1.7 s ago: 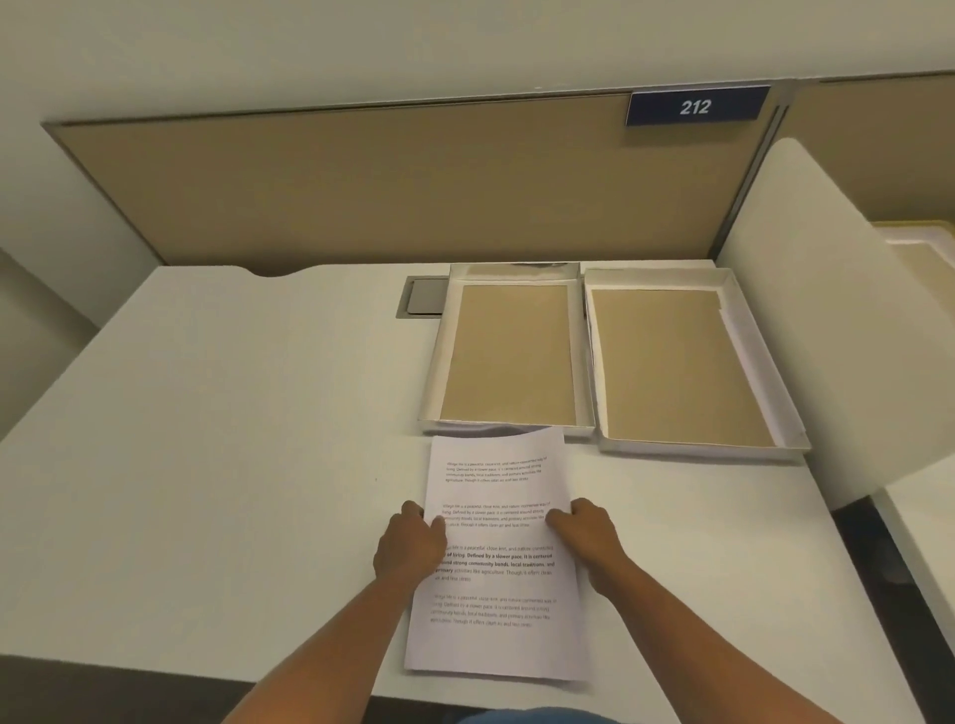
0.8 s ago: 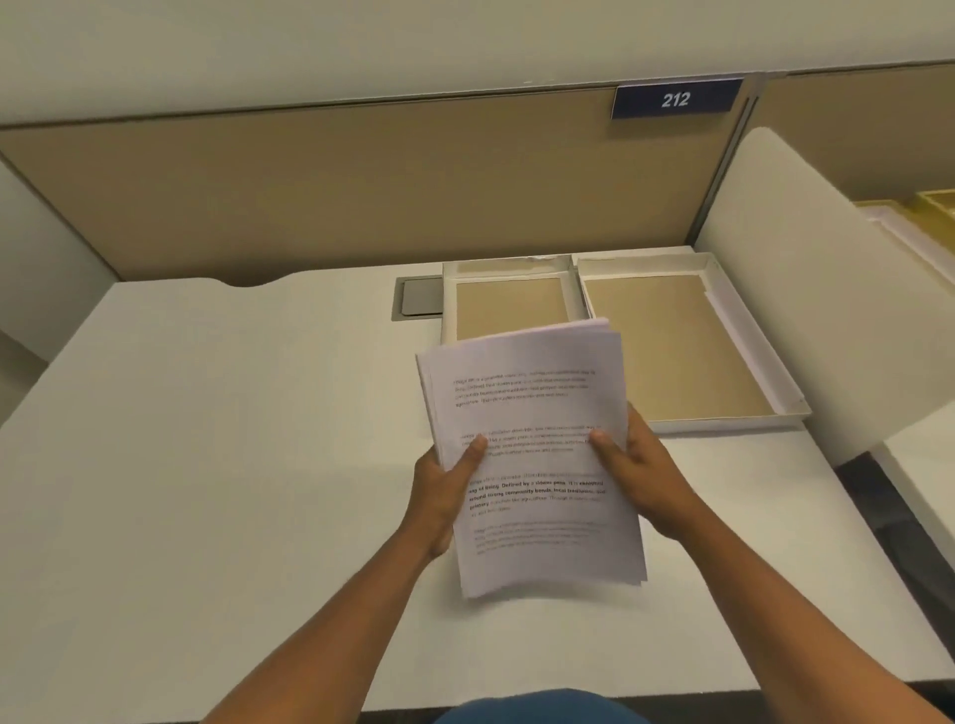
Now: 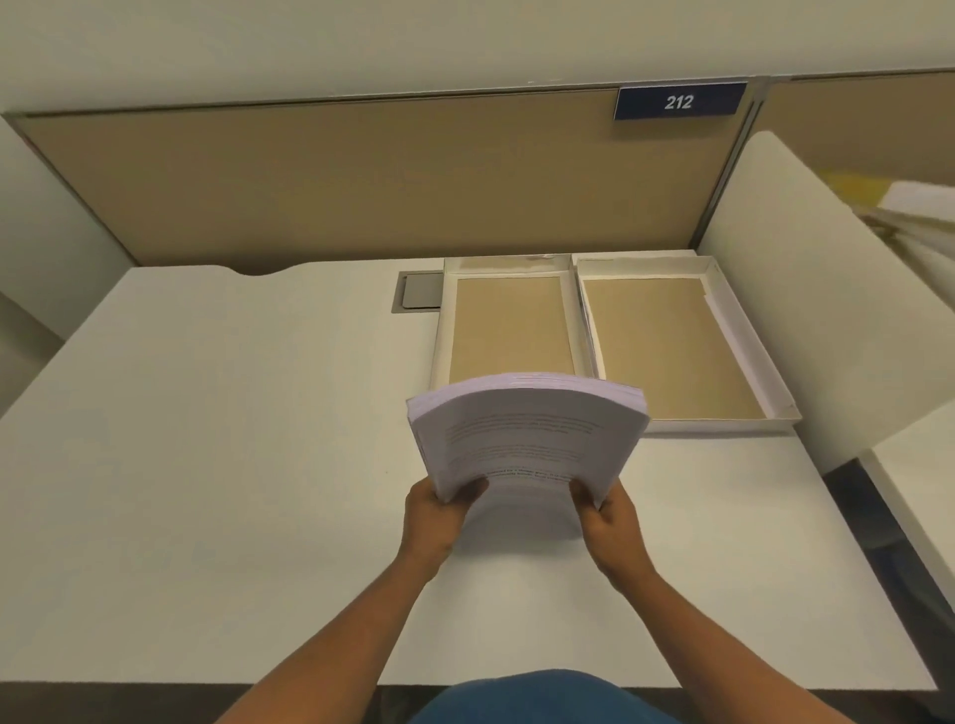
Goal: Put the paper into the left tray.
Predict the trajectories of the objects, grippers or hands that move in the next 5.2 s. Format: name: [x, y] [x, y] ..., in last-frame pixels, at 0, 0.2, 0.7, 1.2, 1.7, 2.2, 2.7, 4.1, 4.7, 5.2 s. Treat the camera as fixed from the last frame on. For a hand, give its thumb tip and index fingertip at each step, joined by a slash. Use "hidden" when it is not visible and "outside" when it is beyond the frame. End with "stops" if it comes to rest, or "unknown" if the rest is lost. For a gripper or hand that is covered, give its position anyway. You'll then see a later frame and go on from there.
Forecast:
stack of printed white paper: [528, 466] [529, 468] [530, 451] [522, 353] [518, 349] [521, 359] [520, 361] [523, 373] [527, 398] [526, 399]
left hand: [486, 477]/[481, 464] [483, 480]/[476, 461] [485, 478]/[481, 466] [486, 386]/[482, 376] [487, 357]/[481, 355] [483, 363]/[459, 362] [474, 381]/[460, 379] [482, 320]/[447, 303] [461, 295]/[459, 287] [468, 291]/[455, 278]
right hand: [574, 482]/[571, 455] [576, 484]/[573, 457] [568, 484]/[571, 454] [559, 383]/[564, 368] [546, 351]/[549, 352] [543, 364]/[572, 355] [551, 367]/[572, 355] [551, 325]/[574, 309] [556, 286]/[555, 285] [555, 280]/[561, 265]

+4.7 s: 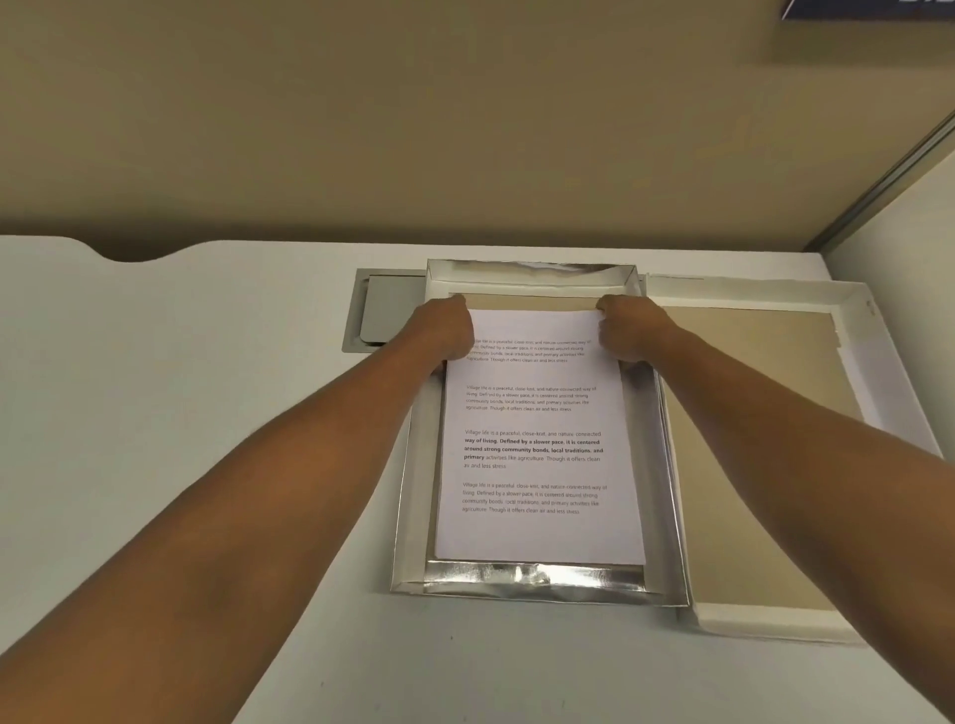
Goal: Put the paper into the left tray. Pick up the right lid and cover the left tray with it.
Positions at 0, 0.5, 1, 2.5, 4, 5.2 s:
white cardboard box lid with floral patches: [776, 440] [776, 440] [799, 446] [664, 285] [543, 353] [540, 430]
left hand: [454, 332]/[452, 308] [466, 327]/[446, 298] [477, 395]/[463, 325] [451, 463]/[474, 447] [395, 406]/[406, 449] [407, 556]/[397, 602]
right hand: [610, 324]/[605, 313] [612, 322]/[623, 290] [681, 435]/[693, 470] outside [688, 460]/[678, 458] [689, 576]/[681, 580]

